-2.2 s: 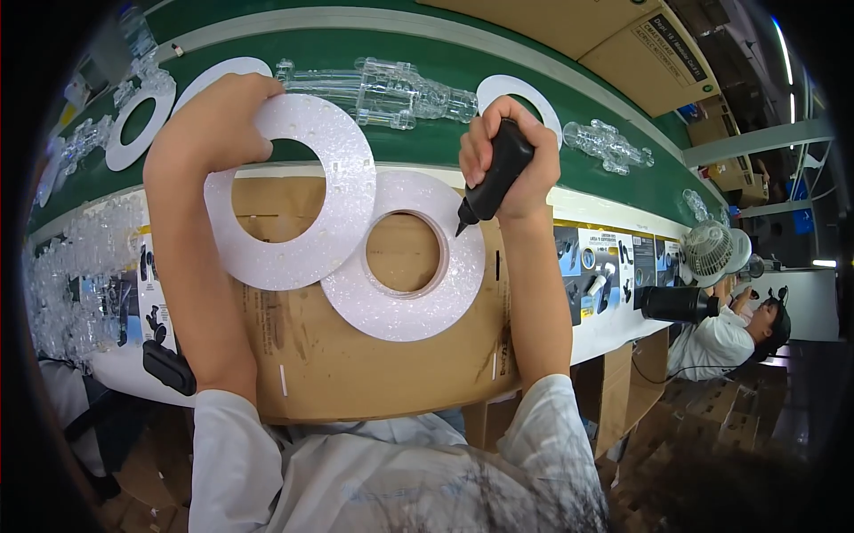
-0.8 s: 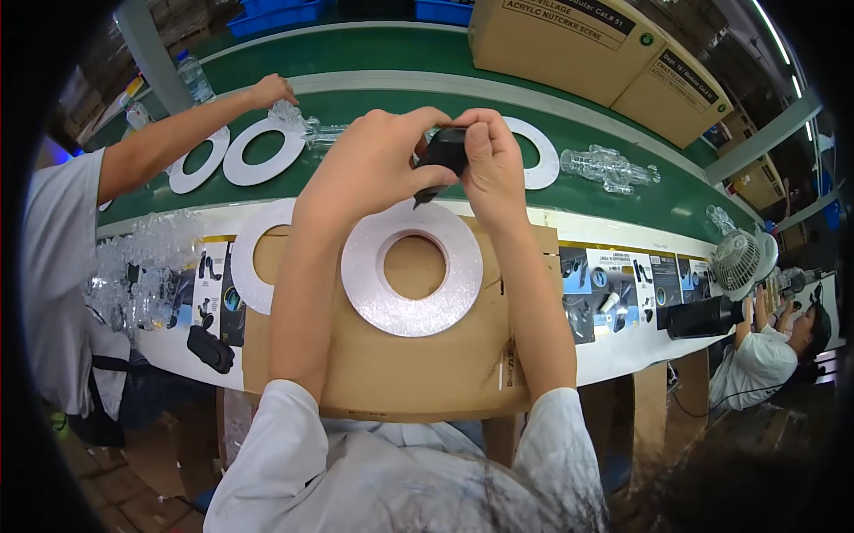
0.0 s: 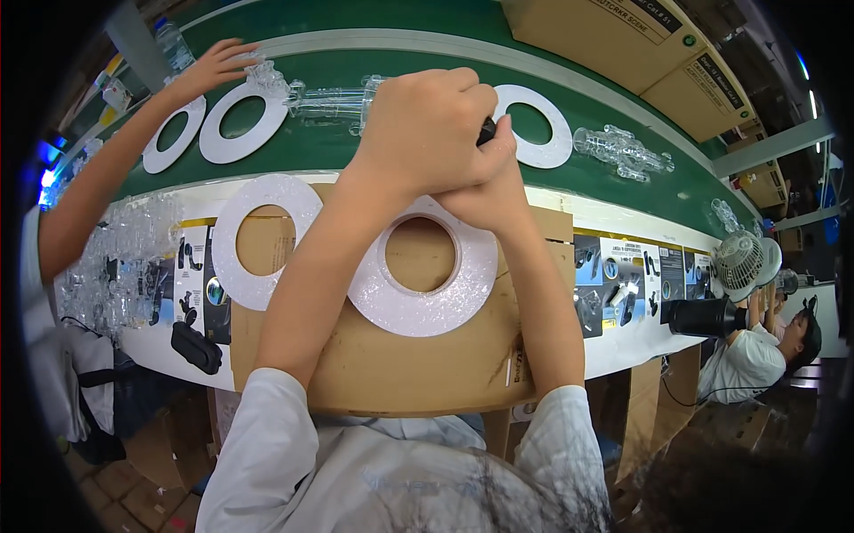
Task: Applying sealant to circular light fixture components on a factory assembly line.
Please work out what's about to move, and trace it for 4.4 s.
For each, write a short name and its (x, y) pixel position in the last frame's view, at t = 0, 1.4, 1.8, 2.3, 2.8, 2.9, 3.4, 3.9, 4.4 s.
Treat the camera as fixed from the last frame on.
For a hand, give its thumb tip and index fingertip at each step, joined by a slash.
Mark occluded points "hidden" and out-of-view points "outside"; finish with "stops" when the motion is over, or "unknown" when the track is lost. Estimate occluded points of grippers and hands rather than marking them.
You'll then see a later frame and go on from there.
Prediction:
right hand: (423, 179)/(433, 145) (436, 180)/(449, 160) (431, 188)/(442, 147) (431, 175)/(447, 146) (427, 167)/(444, 148) (426, 167)/(445, 148) (443, 165)/(456, 151) (444, 166)/(453, 150) (452, 162)/(462, 146)

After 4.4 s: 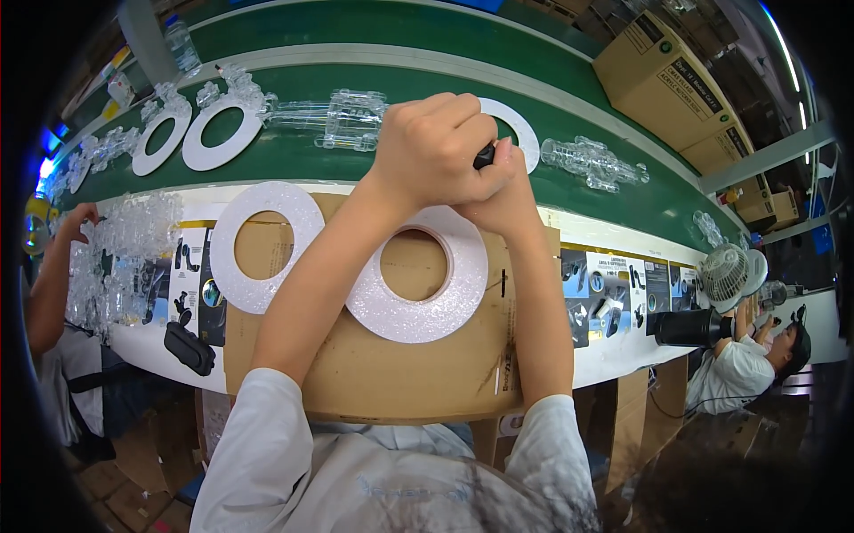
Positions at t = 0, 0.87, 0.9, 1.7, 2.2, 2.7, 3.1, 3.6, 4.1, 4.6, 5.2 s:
black squeeze bottle with nozzle: (483, 156) (488, 166) (487, 166) (497, 171) (494, 171) (494, 170) (493, 170) (497, 164) (541, 250) stops
left hand: (493, 142)/(475, 142) (496, 151)/(473, 159) (496, 151)/(473, 159) (508, 167)/(473, 165) (502, 166)/(470, 167) (505, 163)/(470, 163) (497, 164)/(468, 163) (509, 165)/(489, 152) (544, 241)/(526, 228) (542, 245)/(520, 232) (549, 245)/(524, 235)
right hand: (446, 177)/(456, 162) (451, 214)/(453, 179) (451, 215)/(453, 179) (469, 225)/(486, 205) (466, 227)/(477, 209) (467, 212)/(482, 198) (466, 208)/(483, 197) (466, 217)/(483, 198) (479, 265)/(503, 244) (465, 272)/(498, 223) (471, 273)/(503, 232)

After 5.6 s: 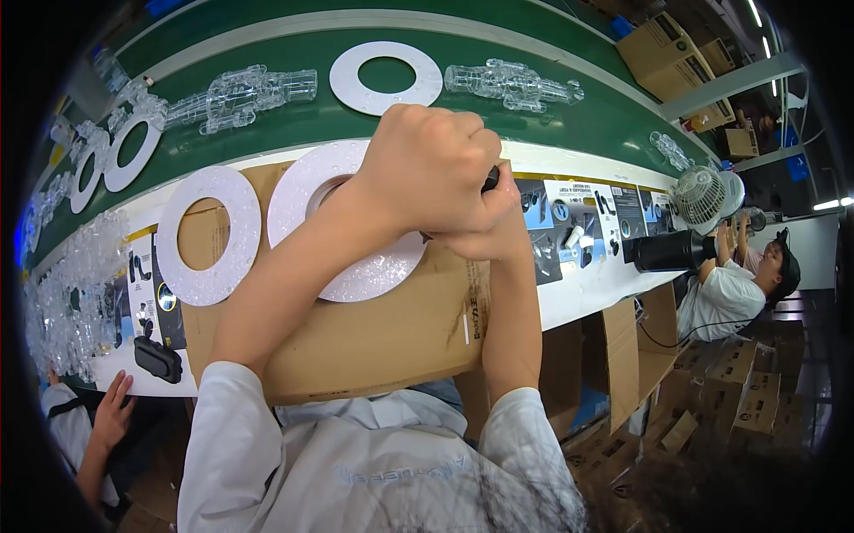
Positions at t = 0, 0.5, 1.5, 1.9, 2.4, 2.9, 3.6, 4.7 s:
black squeeze bottle with nozzle: (488, 180) (489, 182) (390, 240) (396, 248) (411, 258) stops
left hand: (490, 171)/(459, 166) (491, 173)/(461, 169) (456, 178)/(425, 167) (469, 169)/(435, 165) (484, 180)/(453, 178) (482, 183)/(451, 182) stops
right hand: (426, 221)/(450, 198) (435, 219)/(454, 197) (383, 241)/(403, 164) (392, 237)/(409, 180) (410, 268)/(440, 164) (412, 255)/(422, 191) (413, 255)/(418, 198) (415, 260)/(422, 199)

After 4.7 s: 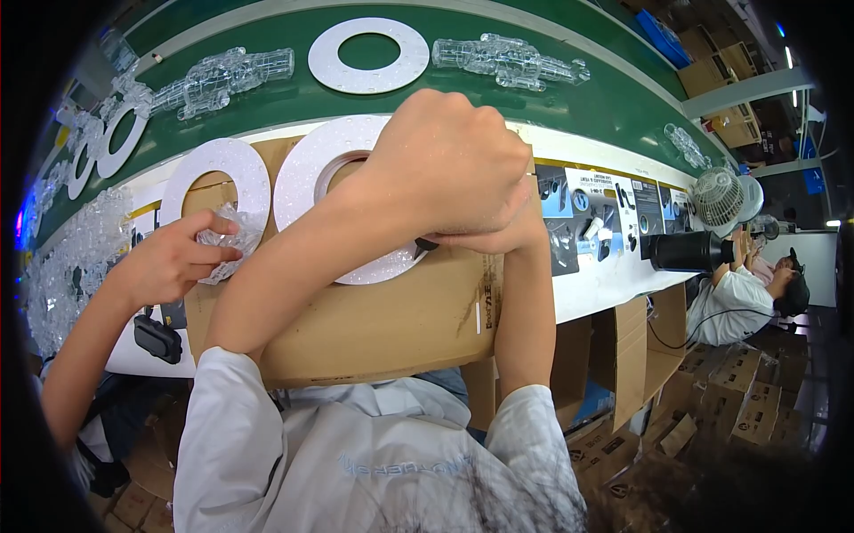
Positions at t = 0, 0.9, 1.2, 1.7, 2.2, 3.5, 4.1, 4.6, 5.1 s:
black squeeze bottle with nozzle: (427, 244) hidden hidden (517, 165) (524, 159) (584, 167) (611, 188) (605, 186) (591, 158)
white glittery ring: (213, 209) (213, 209) (213, 209) (213, 209) (220, 202) (586, 53) (586, 94) stops
left hand: (500, 168)/(472, 165) (526, 212)/(534, 182) (528, 227)/(543, 183) (175, 185)/(150, 206) (195, 213)/(170, 210) (570, 32)/(559, 15) (582, 79)/(581, 68) (599, 75)/(596, 59) (446, 51)/(439, 44)
right hand: (428, 246)/(438, 180) (460, 226)/(461, 175) (491, 217)/(476, 163) (504, 189)/(472, 151) (512, 179)/(478, 142) (572, 185)/(553, 153) (613, 198)/(582, 166) (608, 190)/(573, 162) (602, 156)/(567, 135)

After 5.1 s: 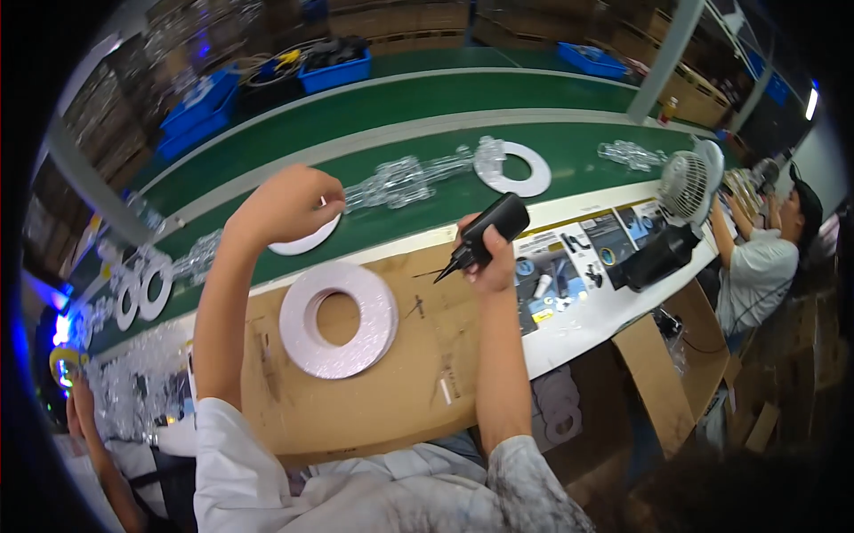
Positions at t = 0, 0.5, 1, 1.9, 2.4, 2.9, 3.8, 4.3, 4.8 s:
black squeeze bottle with nozzle: (487, 233) (429, 249) (479, 236) (594, 294) (554, 260) (429, 241) (440, 245) (437, 246) (450, 242)
white glittery ring: (336, 318) (341, 317) (336, 285) (562, 158) stops
left hand: (341, 208)/(340, 202) (318, 285)/(301, 264) (302, 261)/(287, 245) (562, 146)/(561, 132) (525, 106)/(517, 103) (325, 234)/(318, 228) (325, 297)/(321, 277) (314, 283)/(314, 265) (333, 286)/(331, 266)
right hand: (490, 228)/(464, 223) (413, 248)/(409, 244) (483, 223)/(454, 221) (606, 306)/(588, 278) (553, 256)/(536, 238) (414, 234)/(407, 235) (425, 239)/(421, 239) (419, 244)/(418, 243) (442, 234)/(434, 234)

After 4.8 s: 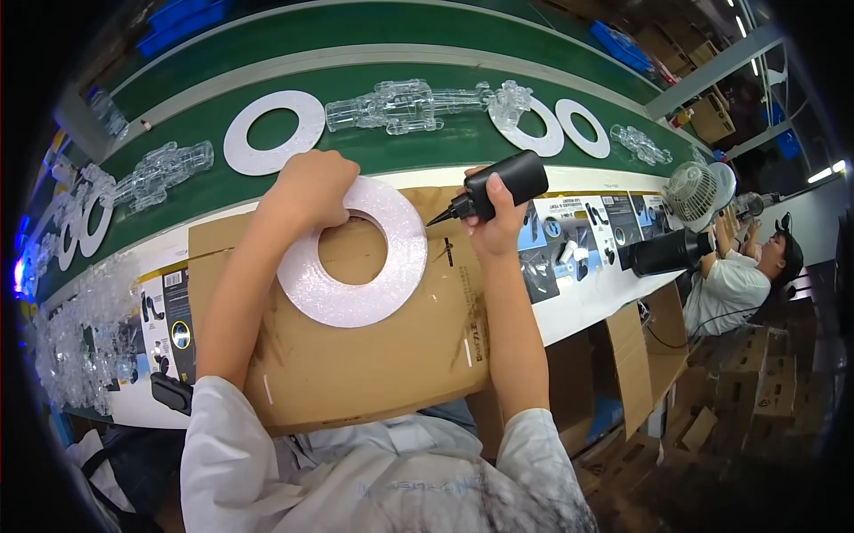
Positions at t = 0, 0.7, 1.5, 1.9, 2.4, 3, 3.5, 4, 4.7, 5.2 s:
black squeeze bottle with nozzle: (499, 187) (491, 189) (473, 190) (472, 190) (472, 191) (487, 191) (475, 189) (481, 196) (450, 217) (450, 219)
stack of white glittery rings: (352, 251) (362, 254) (367, 254) (366, 254) (366, 255) (371, 251) (356, 255) (358, 250) (350, 258) (349, 259)
left hand: (333, 214)/(333, 189) (350, 218)/(368, 180) (338, 231)/(345, 193) (333, 223)/(345, 192) (336, 229)/(346, 190) (340, 224)/(353, 186) (335, 228)/(356, 188) (340, 214)/(377, 163) (331, 216)/(351, 193) (331, 213)/(347, 195)
right hand: (496, 176)/(478, 173) (485, 179)/(467, 175) (451, 185)/(448, 187) (451, 184)/(448, 187) (451, 185)/(447, 186) (463, 189)/(463, 180) (463, 183)/(447, 182) (456, 203)/(454, 189) (424, 230)/(429, 215) (424, 233)/(429, 211)

